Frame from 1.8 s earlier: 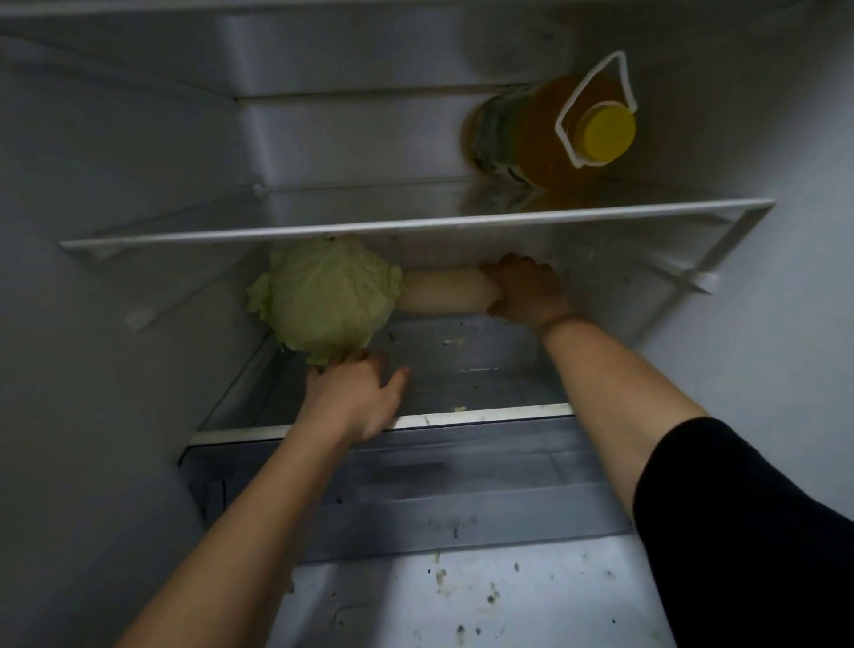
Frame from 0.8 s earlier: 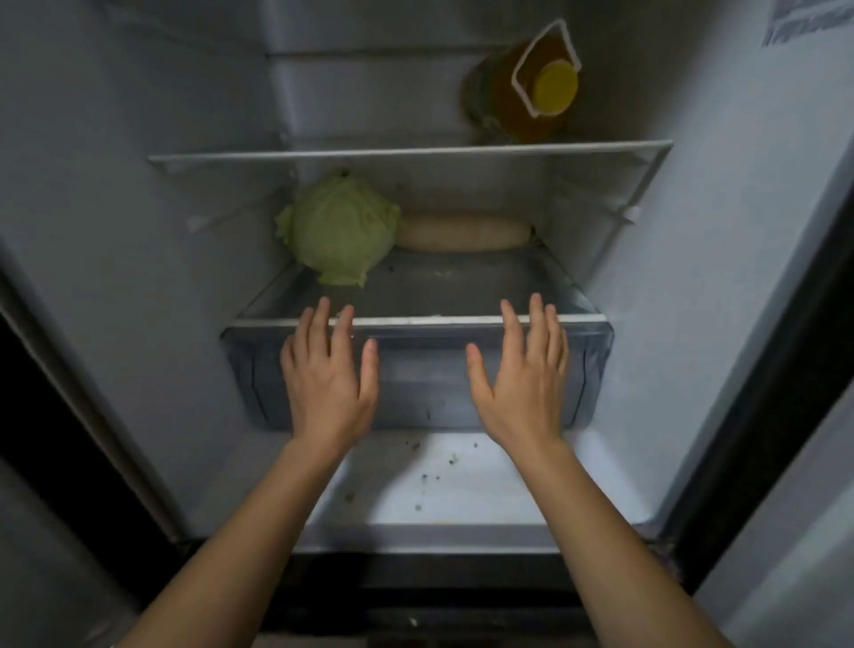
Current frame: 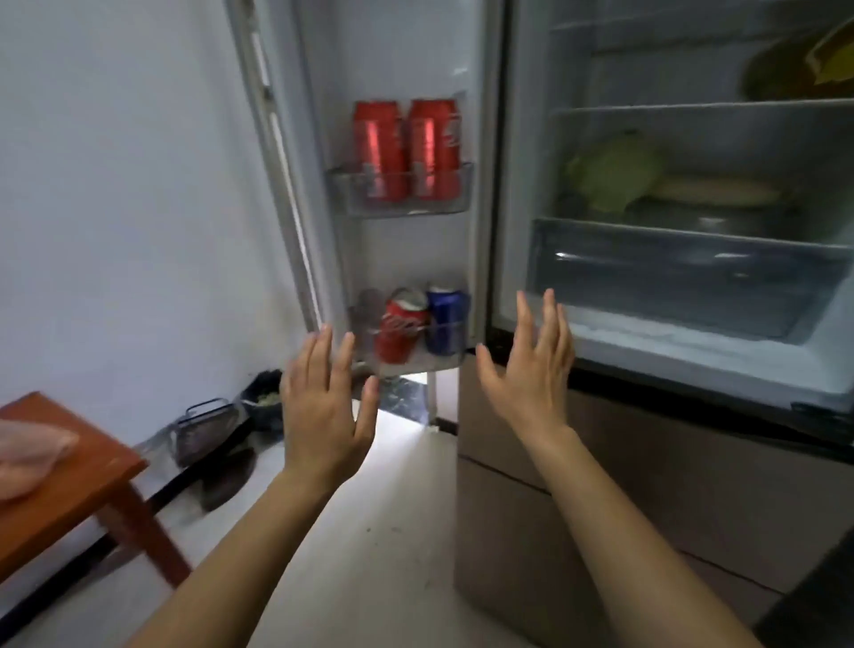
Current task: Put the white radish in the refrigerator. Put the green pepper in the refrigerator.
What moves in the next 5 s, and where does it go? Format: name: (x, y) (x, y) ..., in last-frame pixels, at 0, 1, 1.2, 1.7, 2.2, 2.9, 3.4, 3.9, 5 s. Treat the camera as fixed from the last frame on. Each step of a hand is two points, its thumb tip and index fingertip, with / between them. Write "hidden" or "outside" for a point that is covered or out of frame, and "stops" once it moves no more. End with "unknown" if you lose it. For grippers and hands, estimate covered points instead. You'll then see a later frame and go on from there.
green plastic food packet: hidden outside outside outside outside outside outside outside (730, 159)
large pinkish plastic bag: (24, 454) (24, 454) (24, 454) outside outside outside outside hidden hidden
left hand: (368, 380)/(347, 341) outside outside outside outside outside outside outside (655, 134)/(679, 127)
right hand: (482, 349)/(523, 297) outside outside outside outside outside outside outside (755, 226)/(792, 148)

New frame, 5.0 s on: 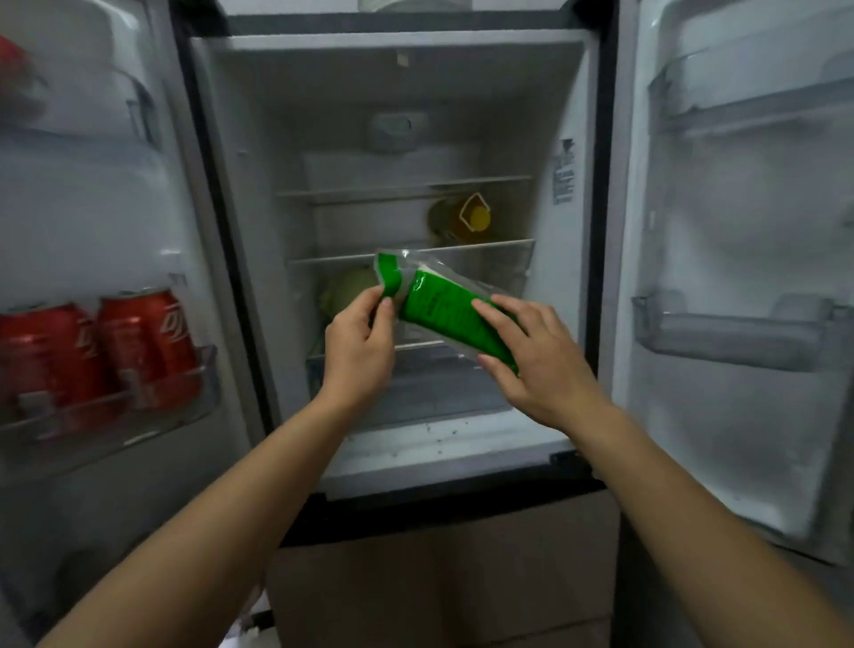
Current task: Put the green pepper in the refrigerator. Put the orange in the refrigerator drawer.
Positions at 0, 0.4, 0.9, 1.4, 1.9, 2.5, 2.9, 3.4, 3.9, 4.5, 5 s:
green plastic food packet: (447, 309) (412, 194) (396, 174) stops
clear refrigerator drawer: (420, 387) (420, 387) (420, 387) (420, 387) (420, 387) (428, 388) (437, 406) (444, 417) (451, 412) stops
left hand: (387, 301)/(403, 293) (360, 204)/(365, 201) (365, 232)/(358, 245) (360, 234)/(354, 251) (388, 320)/(374, 307) (398, 380)/(382, 356) (400, 396)/(383, 373) (405, 407)/(386, 384) (285, 502)/(251, 462) unknown
right hand: (484, 358)/(482, 300) (442, 225)/(434, 196) (409, 173)/(406, 165) (411, 166)/(405, 159) (446, 315)/(443, 308) (453, 386)/(458, 347) (465, 407)/(469, 362) (477, 416)/(478, 371) (380, 468)/(394, 412) unknown

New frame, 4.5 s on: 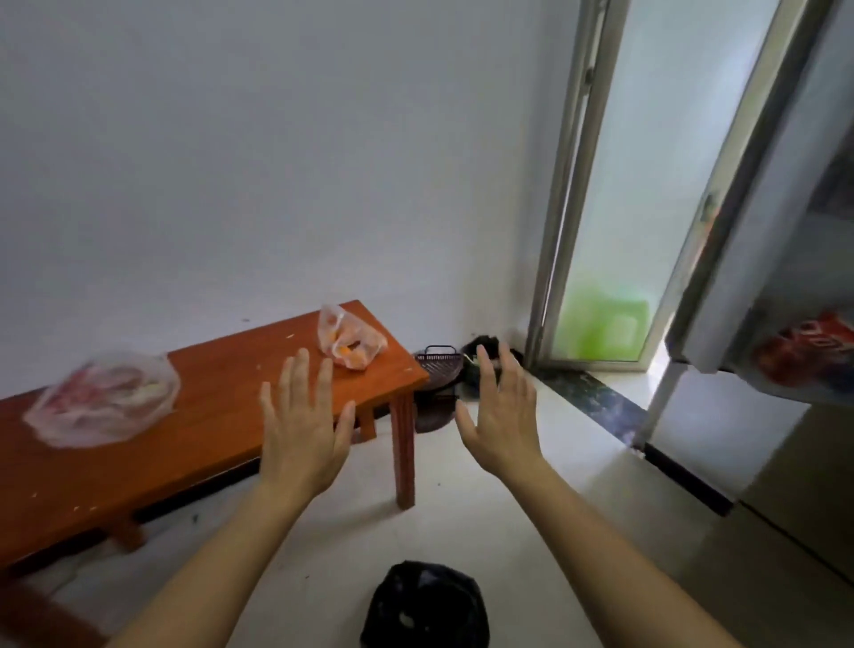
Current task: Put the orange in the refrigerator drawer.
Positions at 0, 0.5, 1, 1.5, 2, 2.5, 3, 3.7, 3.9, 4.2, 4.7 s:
small translucent plastic bag: (351, 338) (351, 338) (340, 324) (350, 343) (351, 348) (344, 338) stops
orange: hidden hidden hidden hidden (324, 328) (307, 292) (343, 278) (501, 291) (642, 340) outside outside
yellowish orange: hidden hidden (340, 349) (340, 349) (337, 348) (339, 312) (395, 313) (649, 407) outside outside outside
left hand: (348, 400)/(321, 361) (296, 320)/(284, 296) (313, 307)/(322, 300) (326, 323)/(327, 327) (322, 342)/(330, 336) (317, 310)/(319, 292) (359, 304)/(358, 280) (560, 355)/(583, 295) (714, 424)/(739, 337) outside outside
right hand: (459, 405)/(483, 352) (372, 332)/(380, 311) (345, 314)/(341, 309) (343, 336)/(348, 338) (328, 353)/(348, 343) (331, 318)/(349, 308) (386, 321)/(414, 305) (632, 405)/(737, 423) (840, 509)/outside outside outside

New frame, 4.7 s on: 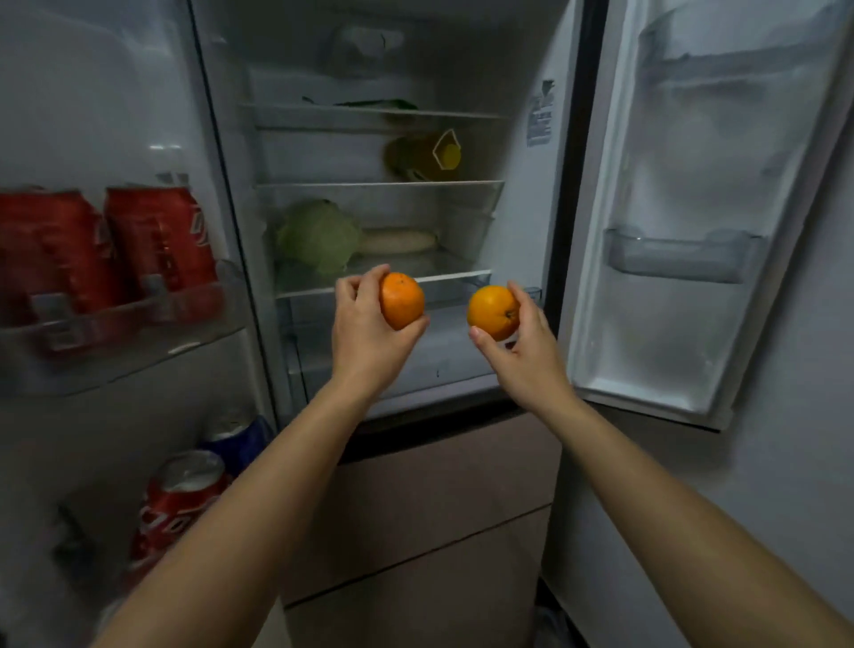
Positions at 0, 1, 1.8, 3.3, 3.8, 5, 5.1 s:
orange: (399, 301) (365, 331) (362, 350) stops
yellowish orange: (494, 311) (397, 327) (406, 347) stops
left hand: (428, 318)/(387, 265) (369, 337)/(356, 336) (345, 248)/(320, 238) unknown
right hand: (473, 329)/(510, 280) (398, 337)/(398, 329) (387, 247)/(387, 234) unknown

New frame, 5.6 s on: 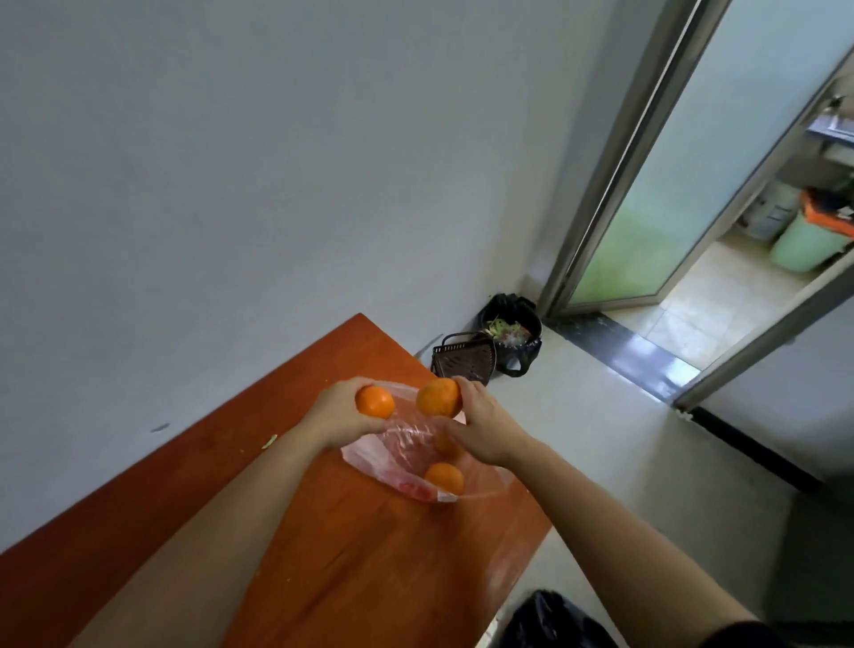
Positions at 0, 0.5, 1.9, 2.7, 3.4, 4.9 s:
orange: (375, 404) (551, 369) hidden outside outside hidden
orange: (439, 398) (700, 429) hidden hidden outside hidden
left hand: (391, 427)/(379, 382) (586, 403)/(564, 337) unknown
right hand: (431, 416)/(451, 375) (673, 448)/(727, 408) unknown

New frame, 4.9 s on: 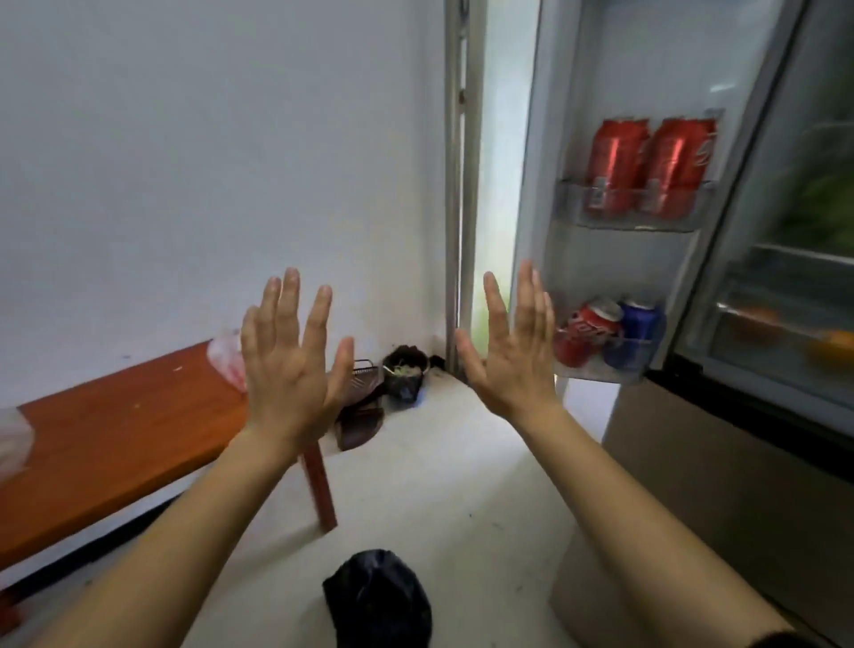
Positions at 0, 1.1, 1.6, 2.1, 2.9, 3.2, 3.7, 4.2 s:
small translucent plastic bag: (229, 358) (229, 358) (232, 331) (238, 356) (249, 356) (232, 358) (215, 363) (215, 363)
orange: hidden (254, 380) (254, 380) (253, 380) (253, 379) (225, 381) (165, 374) (165, 302)
orange: hidden (262, 362) (262, 362) (265, 355) (270, 342) (254, 354) (216, 363) (224, 314)
left hand: (345, 338)/(321, 290) (197, 297)/(198, 281) (235, 343)/(245, 345) (219, 373)/(224, 374) (253, 384)/(260, 372) (227, 386)/(227, 388) (171, 383)/(172, 366) (173, 314)/(172, 289)
right hand: (461, 331)/(493, 274) (270, 306)/(278, 288) (265, 342)/(267, 342) (255, 360)/(256, 357) (262, 349)/(273, 347) (245, 358)/(260, 355) (204, 371)/(226, 357) (214, 323)/(246, 304)

